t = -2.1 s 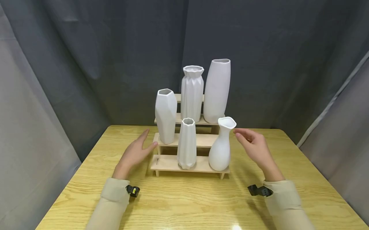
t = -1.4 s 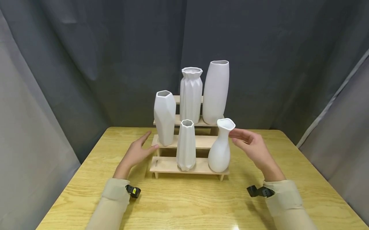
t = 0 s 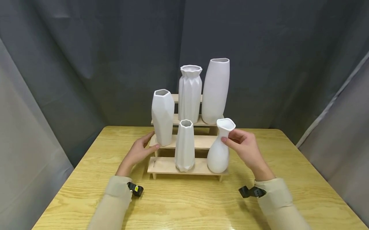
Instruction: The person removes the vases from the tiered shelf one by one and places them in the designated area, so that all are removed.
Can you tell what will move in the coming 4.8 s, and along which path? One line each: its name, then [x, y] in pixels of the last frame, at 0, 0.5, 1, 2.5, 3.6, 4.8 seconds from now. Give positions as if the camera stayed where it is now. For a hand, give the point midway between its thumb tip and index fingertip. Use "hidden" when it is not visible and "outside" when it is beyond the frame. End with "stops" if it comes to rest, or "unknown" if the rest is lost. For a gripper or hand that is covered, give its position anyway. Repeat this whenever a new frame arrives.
white bulbous vase with flared neck: [220, 148] [220, 148] [226, 148] [248, 141] [241, 131] [232, 123]
right hand: [227, 136] [227, 135] [234, 135] [255, 129] [247, 118] [237, 112]

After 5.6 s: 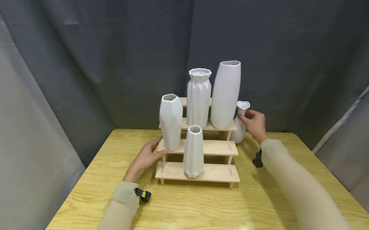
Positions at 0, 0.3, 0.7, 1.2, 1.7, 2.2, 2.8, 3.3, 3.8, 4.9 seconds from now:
right hand: [244, 114] [243, 114] [242, 115] [243, 116] [243, 116] [246, 116] [247, 118] [250, 122] [250, 126] [246, 133]

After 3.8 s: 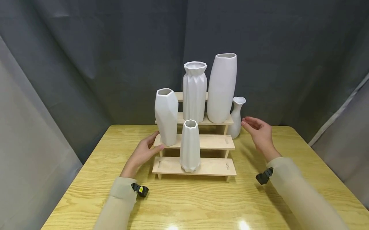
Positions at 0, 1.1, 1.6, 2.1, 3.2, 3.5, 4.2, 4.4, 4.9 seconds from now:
right hand: [247, 120] [243, 128] [243, 130] [242, 129] [234, 131] [234, 132] [225, 137] [223, 139] [217, 141]

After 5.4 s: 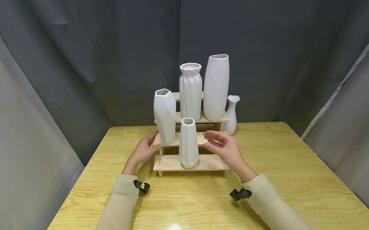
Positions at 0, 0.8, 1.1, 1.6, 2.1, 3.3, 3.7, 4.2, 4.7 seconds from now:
small white tapered ribbed vase: [189, 144] [189, 144] [189, 143] [189, 143] [188, 144] [201, 145] [213, 146] [224, 145] [233, 144]
right hand: [210, 138] [204, 139] [201, 139] [196, 138] [193, 139] [207, 141] [219, 142] [229, 141] [239, 140]

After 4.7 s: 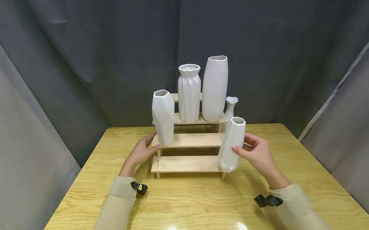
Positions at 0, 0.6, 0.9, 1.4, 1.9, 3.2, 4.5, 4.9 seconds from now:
small white tapered ribbed vase: [232, 145] [238, 144] [243, 142] [247, 138] [247, 135] [247, 125] [247, 119] [247, 118]
right hand: [237, 141] [244, 140] [249, 138] [253, 134] [253, 130] [252, 121] [252, 116] [252, 114]

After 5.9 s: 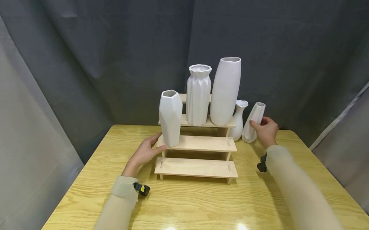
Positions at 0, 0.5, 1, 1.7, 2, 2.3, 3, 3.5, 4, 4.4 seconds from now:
right hand: [259, 119] [259, 119] [262, 120] [262, 124] [260, 126] [256, 128] [246, 133] [239, 133] [231, 134] [225, 133]

